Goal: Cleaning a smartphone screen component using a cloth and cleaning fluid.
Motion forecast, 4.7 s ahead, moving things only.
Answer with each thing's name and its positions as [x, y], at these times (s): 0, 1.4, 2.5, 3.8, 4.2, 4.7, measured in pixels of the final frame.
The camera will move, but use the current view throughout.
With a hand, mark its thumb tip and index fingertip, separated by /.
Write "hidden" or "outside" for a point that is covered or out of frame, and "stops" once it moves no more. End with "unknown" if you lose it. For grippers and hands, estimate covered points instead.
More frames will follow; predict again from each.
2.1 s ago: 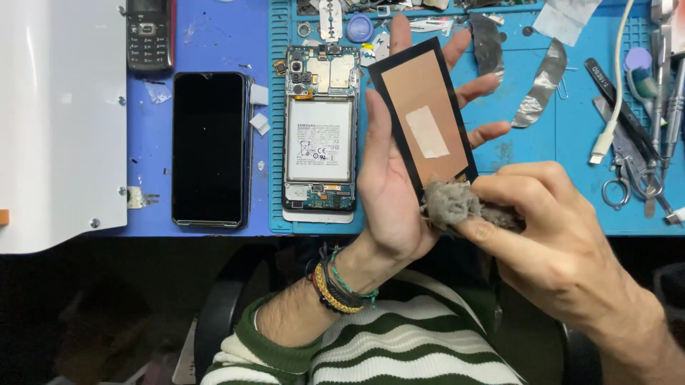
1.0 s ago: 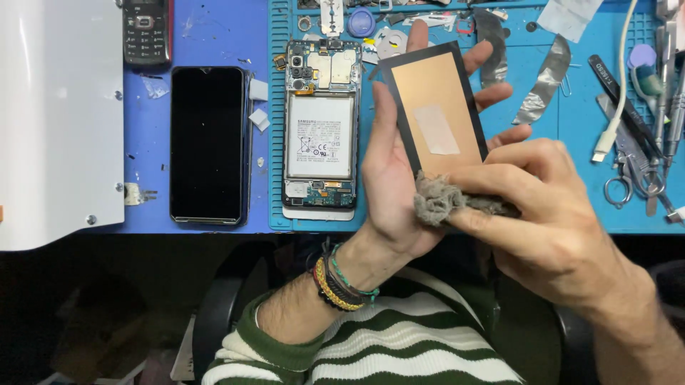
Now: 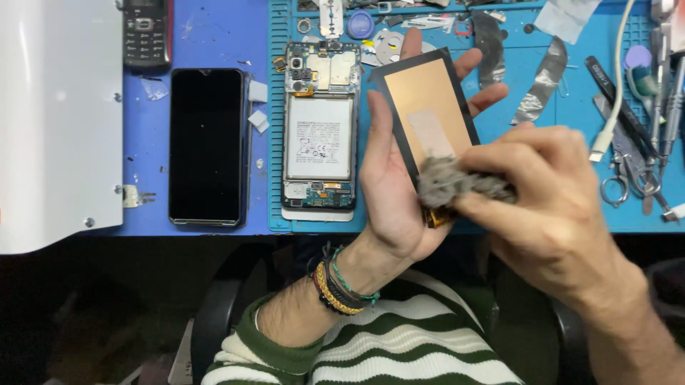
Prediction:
smartphone screen panel with copper backing: [430, 134] [427, 129] [417, 125] [411, 119] [409, 112] [400, 104]
frayed gray cleaning cloth: [454, 184] [473, 195] [500, 192] [496, 173] [501, 165] [460, 193]
left hand: [371, 95]/[417, 31] [365, 92]/[418, 20] [355, 86]/[399, 21] [342, 82]/[390, 7] [335, 87]/[432, 30] [339, 89]/[430, 19]
right hand: [482, 201]/[456, 187] [493, 215]/[478, 204] [505, 214]/[499, 208] [505, 196]/[499, 184] [488, 168]/[499, 173] [466, 212]/[463, 208]

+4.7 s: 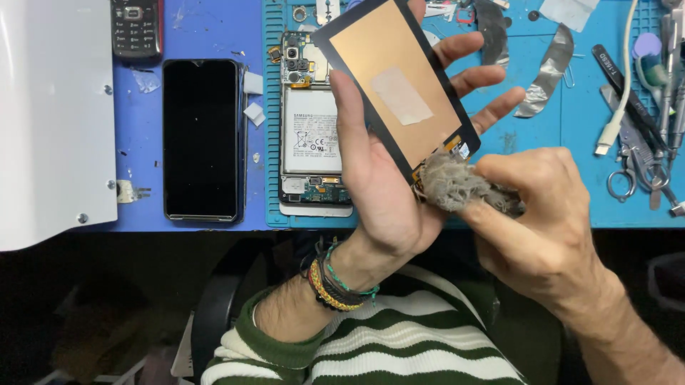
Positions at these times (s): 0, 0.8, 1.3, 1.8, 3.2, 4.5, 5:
smartphone screen panel with copper backing: [397, 93] [393, 91] [389, 94] [391, 93] [408, 108] [410, 109] [403, 104]
frayed gray cleaning cloth: [460, 185] [461, 210] [455, 205] [460, 211] [599, 142] [486, 165] [575, 155]
left hand: [333, 78]/[428, 2] [331, 98]/[421, 15] [321, 101]/[403, 20] [320, 96]/[408, 14] [330, 90]/[425, 24] [336, 96]/[432, 23] [322, 86]/[430, 16]
right hand: [466, 205]/[463, 200] [457, 230]/[458, 221] [456, 228]/[457, 220] [460, 233]/[453, 221] [571, 184]/[569, 159] [492, 182]/[480, 171] [565, 172]/[589, 161]

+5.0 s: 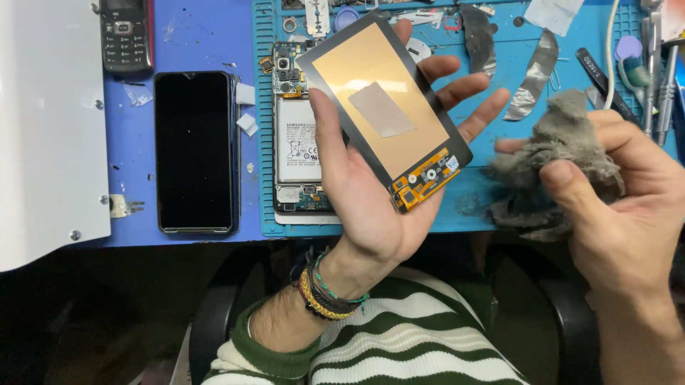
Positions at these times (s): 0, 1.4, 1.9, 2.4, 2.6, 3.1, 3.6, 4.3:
smartphone screen panel with copper backing: [385, 110] [467, 138] [435, 114] [472, 134] [466, 130] [427, 120] [429, 125] [425, 128]
frayed gray cleaning cloth: [557, 155] [569, 131] [614, 115] [610, 128] [619, 115] [526, 194] [510, 204] [503, 209]
left hand: [305, 95]/[407, 25] [411, 113]/[533, 72] [379, 102]/[488, 43] [419, 108]/[528, 66] [411, 104]/[505, 71] [367, 75]/[473, 48] [363, 82]/[464, 60] [364, 87]/[461, 64]
right hand: [548, 171]/[570, 161] [568, 141]/[559, 115] [544, 142]/[575, 121] [570, 134]/[575, 117] [547, 135]/[579, 103] [507, 196]/[511, 177] [487, 195]/[491, 190] [480, 205]/[487, 191]

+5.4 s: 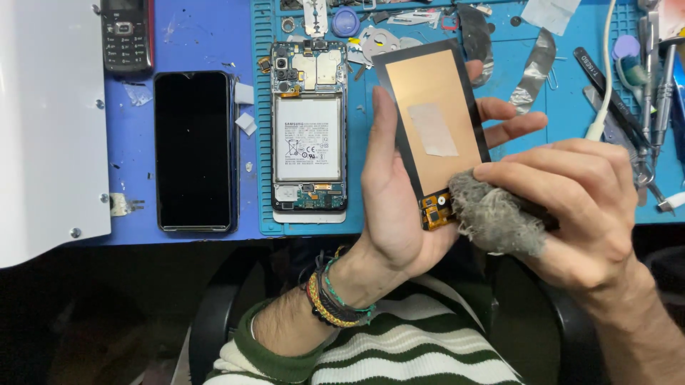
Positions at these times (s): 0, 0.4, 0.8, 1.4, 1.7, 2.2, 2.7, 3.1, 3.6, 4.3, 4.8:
smartphone screen panel with copper backing: [433, 132] [396, 117] [394, 113] [452, 117] [477, 104] [469, 116] [432, 137] [427, 132] [464, 170] [457, 170] [432, 148]
frayed gray cleaning cloth: [496, 216] [566, 193] [494, 205] [525, 189] [560, 171] [561, 155] [588, 161] [544, 174] [546, 163] [551, 199] [545, 222]
left hand: [367, 90]/[475, 62] [320, 86]/[433, 43] [317, 83]/[429, 30] [464, 100]/[453, 31] [526, 138]/[465, 58] [476, 115]/[488, 71] [323, 83]/[469, 25] [351, 91]/[447, 51] [470, 133]/[462, 128] [469, 130]/[455, 101] [428, 108]/[381, 62]
right hand: [473, 202]/[488, 195] [535, 192]/[549, 178] [484, 200]/[497, 191] [462, 211]/[502, 183] [499, 181]/[525, 162] [530, 173]/[526, 153] [536, 173]/[555, 158] [499, 190]/[515, 177] [524, 190]/[526, 161] [516, 205]/[524, 181] [520, 233]/[514, 213]

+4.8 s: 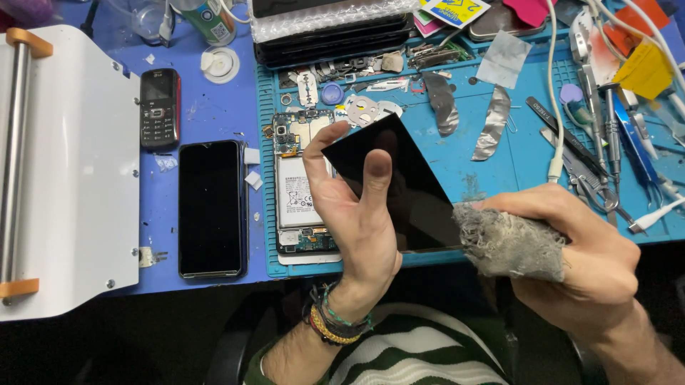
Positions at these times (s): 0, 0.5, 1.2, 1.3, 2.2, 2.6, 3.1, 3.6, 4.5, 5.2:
smartphone screen panel with copper backing: [398, 187] [434, 215] [427, 212] [406, 198] [416, 221] [406, 211] [402, 208] [406, 208] [438, 203] [441, 194]
frayed gray cleaning cloth: [507, 243] [515, 205] [501, 201] [489, 216] [497, 216] [537, 211] [545, 241] [496, 233] [579, 204] [586, 174]
left hand: [387, 157]/[353, 127] [431, 179]/[399, 155] [428, 176]/[404, 176] [410, 168]/[389, 167] [412, 181]/[397, 184] [397, 169]/[395, 166] [400, 171]/[391, 173] [413, 170]/[399, 176] [465, 205]/[450, 173] [472, 185]/[457, 175]
right hand: [490, 255]/[479, 237] [483, 217]/[486, 195] [482, 208]/[478, 188] [473, 217]/[471, 199] [469, 214]/[472, 204] [512, 219]/[521, 188] [503, 234]/[522, 202] [475, 221]/[477, 207] [564, 208]/[571, 165] [553, 176]/[571, 159]

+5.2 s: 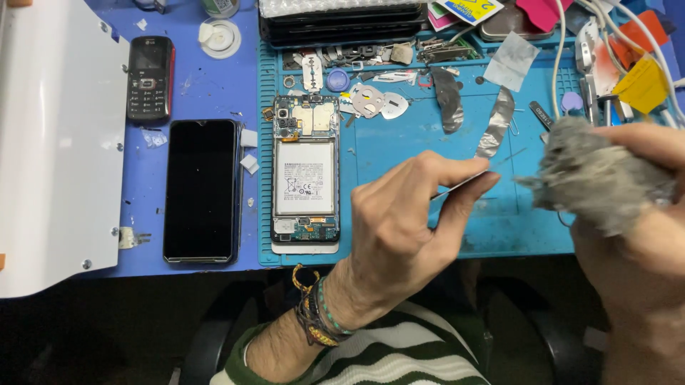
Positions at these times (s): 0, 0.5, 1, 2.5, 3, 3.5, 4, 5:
smartphone screen panel with copper backing: [458, 188] [469, 191] [470, 191] [492, 173] [484, 188] [496, 176] [534, 167] [442, 198]
frayed gray cleaning cloth: [597, 179] [528, 230] [551, 205] [512, 257] [557, 204] [623, 185] [665, 159] [530, 193]
left hand: [489, 181]/[479, 169] [483, 187]/[481, 171] [482, 186]/[479, 169] [495, 191]/[481, 179] [495, 181]/[482, 176] [504, 176]/[476, 168] [508, 204]/[483, 150] [477, 195]/[441, 136]
right hand: [562, 178]/[585, 162] [491, 218]/[522, 198] [509, 200]/[532, 190] [479, 282]/[497, 253] [524, 185]/[548, 177] [588, 191]/[624, 166] [615, 165]/[635, 148] [521, 202]/[529, 205]

